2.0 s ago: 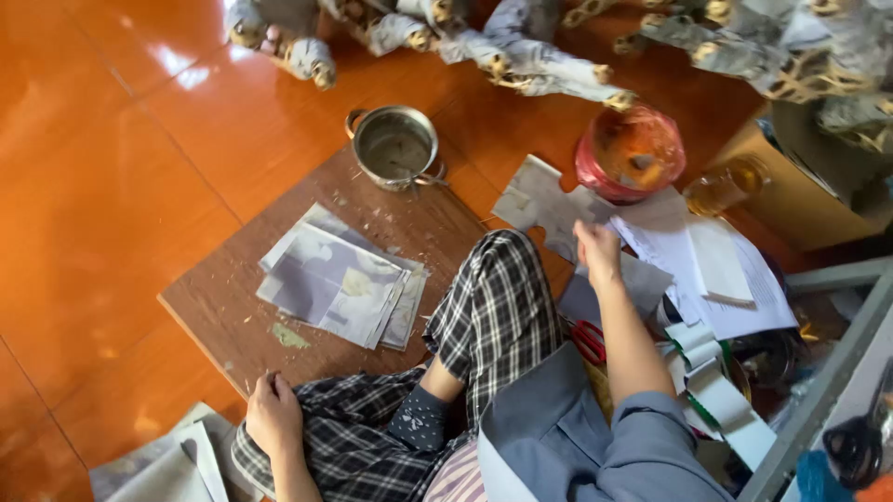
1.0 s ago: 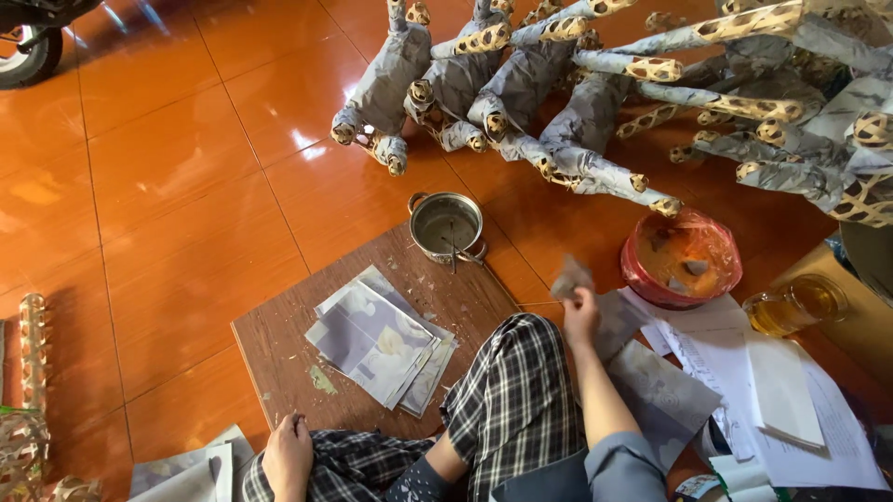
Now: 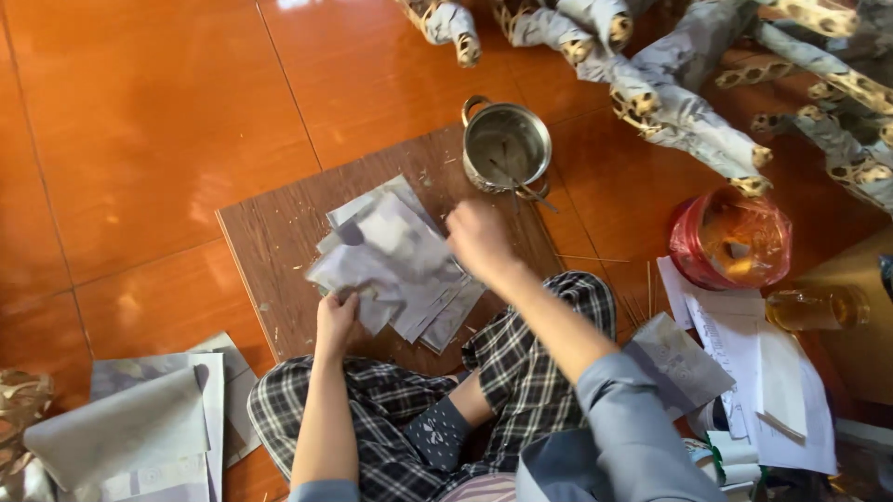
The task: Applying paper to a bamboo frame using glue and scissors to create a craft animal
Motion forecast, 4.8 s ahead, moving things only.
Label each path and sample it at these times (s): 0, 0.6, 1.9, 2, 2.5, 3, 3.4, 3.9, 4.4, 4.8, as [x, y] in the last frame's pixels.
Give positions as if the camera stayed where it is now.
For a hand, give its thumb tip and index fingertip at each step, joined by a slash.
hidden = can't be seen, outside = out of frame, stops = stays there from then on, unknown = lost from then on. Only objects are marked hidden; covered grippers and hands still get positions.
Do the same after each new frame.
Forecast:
long stick glue brush: [519, 184] [515, 150] [450, 270] [464, 265] [430, 232] [457, 230] [438, 199] [461, 238] [449, 206] [521, 154]
left hand: [356, 295]/[357, 291] [356, 289]/[341, 270] [396, 292]/[394, 272] [397, 293]/[395, 272] [398, 294]/[395, 273] [398, 296]/[395, 275] [397, 295]/[394, 274] [394, 295]/[395, 274] [384, 293]/[390, 276] [351, 304]/[322, 305]
right hand: [452, 245]/[447, 235] [524, 166]/[525, 158] [488, 267]/[478, 266] [501, 260]/[493, 260] [472, 250]/[451, 237] [487, 244]/[468, 233] [481, 229]/[459, 209] [501, 253]/[481, 243] [484, 231]/[465, 212] [527, 165]/[529, 167]

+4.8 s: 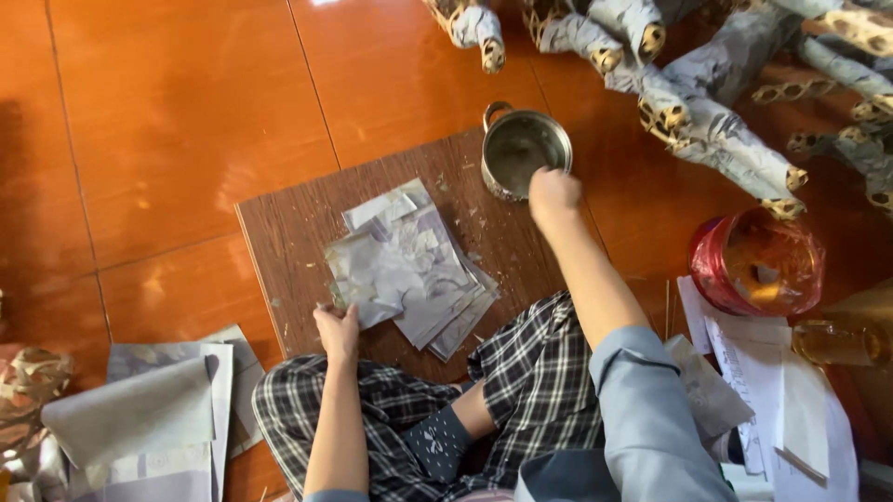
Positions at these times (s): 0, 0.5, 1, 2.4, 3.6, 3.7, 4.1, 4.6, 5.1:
long stick glue brush: [539, 165] [505, 211] [359, 287] [406, 285] [374, 272] [364, 257] [356, 278] [385, 313] [425, 293]
left hand: [358, 304]/[330, 303] [363, 297]/[359, 290] [367, 298]/[366, 291] [366, 297]/[368, 295] [367, 298]/[371, 295] [368, 297]/[371, 295] [365, 296]/[368, 294] stops
right hand: [544, 176]/[546, 178] [520, 237]/[511, 229] [401, 314]/[374, 296] [413, 336]/[397, 314] [388, 307]/[381, 290] [388, 291]/[380, 272] [380, 310]/[366, 291] [408, 343]/[398, 325] [441, 321]/[437, 311]

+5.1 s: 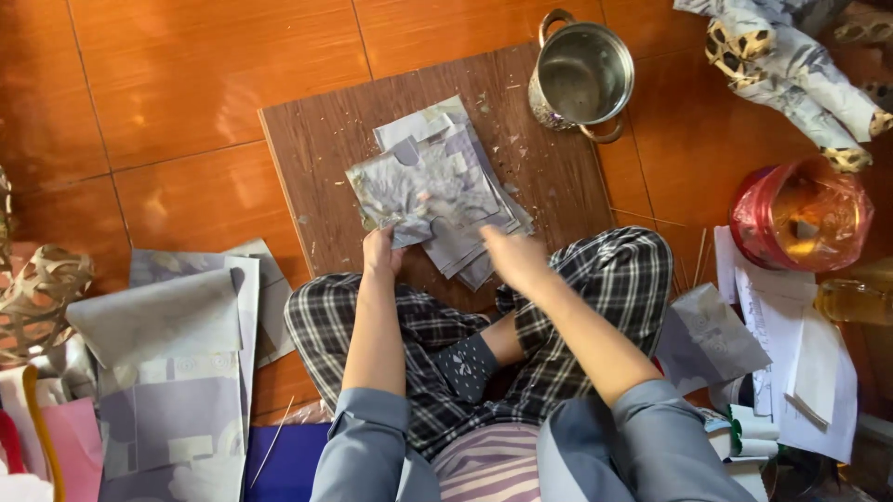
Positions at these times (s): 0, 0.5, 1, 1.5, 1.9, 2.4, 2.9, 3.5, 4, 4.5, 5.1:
notched grey paper sheet: [413, 194] [418, 192] [415, 202] [420, 196] [422, 196] [422, 191] [425, 186] [437, 211] [493, 211] [510, 194] [525, 201]
long stick glue brush: [463, 219] [496, 179] [537, 210] [445, 259] [611, 98] [601, 111] stops
left hand: [392, 224]/[390, 220] [389, 227]/[390, 222] [386, 231]/[386, 226] [391, 225]/[391, 226] [402, 223]/[398, 218] [416, 230]/[401, 220] [418, 230]/[403, 218] [432, 243]/[413, 231] [374, 379]/[386, 332] outside [349, 341]/[353, 345]
right hand: [481, 247]/[476, 238] [519, 212]/[512, 196] [558, 243]/[558, 230] [485, 297]/[475, 278] [627, 137]/[633, 133] [477, 166]/[468, 163] [475, 154]/[483, 155] [457, 218]/[441, 222] [557, 201]/[548, 224] [566, 195]/[544, 183] [573, 197]/[547, 180]

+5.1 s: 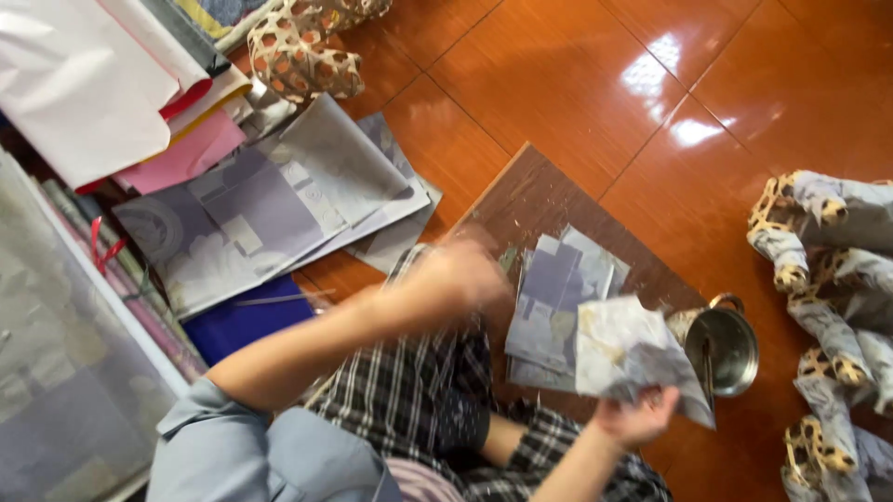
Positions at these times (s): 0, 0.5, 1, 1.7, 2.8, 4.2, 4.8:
notched grey paper sheet: [635, 356] [640, 355] [644, 354] [653, 402] [728, 436] [562, 282] [543, 275]
woven bamboo animal frame: [304, 42] outside [435, 6] [498, 178] [573, 291] [516, 229] [525, 234]
left hand: [485, 293]/[488, 299] [307, 98]/[280, 71] [464, 92]/[452, 93] [535, 136]/[517, 114] [557, 323]/[561, 307] [502, 241]/[514, 236] [529, 219]/[522, 219]

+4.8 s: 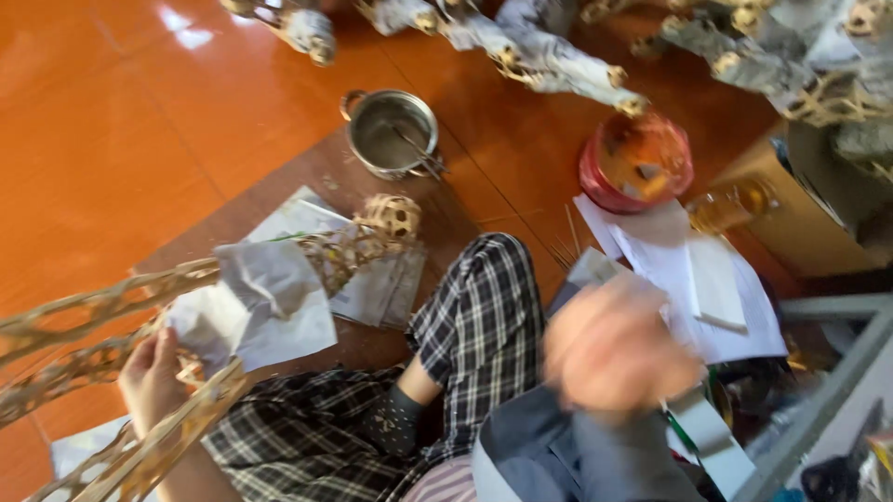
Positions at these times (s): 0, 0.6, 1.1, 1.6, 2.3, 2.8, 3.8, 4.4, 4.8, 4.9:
notched grey paper sheet: [258, 307] [270, 318] [249, 310] [264, 295] [244, 308] [242, 306] [229, 312] [222, 313] [217, 310] [213, 307]
woven bamboo animal frame: [195, 328] [194, 364] [167, 364] [168, 366] [180, 350] [181, 351] [161, 357] [167, 352] stops
left hand: [169, 328]/[175, 329] [170, 332]/[177, 337] [167, 329]/[170, 333] [177, 317]/[182, 322] [184, 271]/[200, 267] [197, 291]/[208, 277] [201, 277]/[204, 271] [195, 262]/[203, 254] [183, 262]/[182, 247] [179, 280]/[176, 265]
right hand: [658, 370]/[629, 372] [487, 185]/[478, 201] [296, 268]/[301, 260] [280, 247]/[280, 219] [251, 331]/[220, 294] [252, 334]/[216, 298] [250, 332]/[213, 296] [231, 336]/[213, 282] [242, 329]/[221, 278] [239, 328]/[219, 277]

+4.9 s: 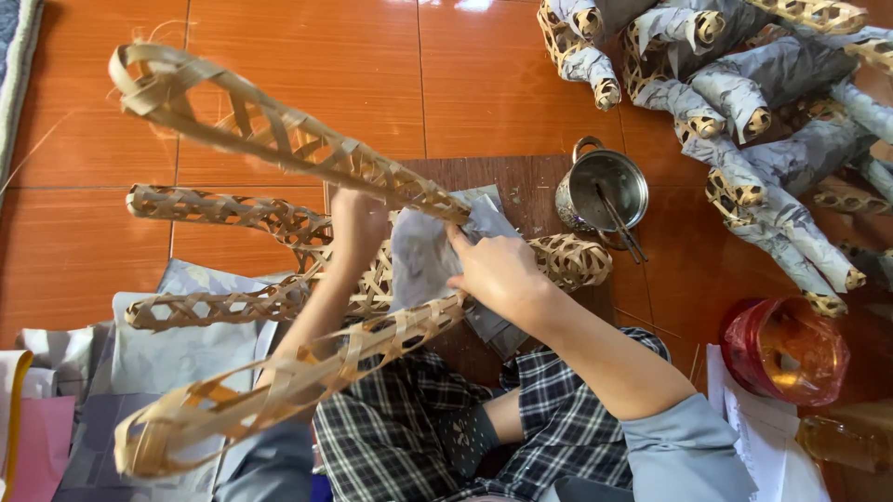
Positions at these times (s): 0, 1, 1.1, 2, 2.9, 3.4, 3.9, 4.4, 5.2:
notched grey paper sheet: [435, 254] [456, 228] [450, 225] [467, 192] [446, 210] [491, 295] [508, 295] [504, 300] [484, 288]
woven bamboo animal frame: [377, 268] [377, 244] [376, 246] [385, 234] [385, 238] [422, 296] [439, 282] [432, 280] [413, 279]
left hand: [414, 212]/[416, 197] [443, 197]/[453, 192] [447, 194]/[455, 183] [465, 263]/[458, 210] [464, 273]/[461, 243] [493, 279]/[493, 241] [496, 288]/[497, 227] [503, 289]/[492, 249] [488, 270]/[477, 255]
right hand: [449, 286]/[451, 231] [452, 238]/[456, 207] [457, 222]/[456, 194] [467, 177]/[486, 159] [461, 189]/[477, 163] [531, 297]/[532, 252] [521, 253]/[515, 250] [506, 250]/[532, 194] [491, 325]/[498, 263]

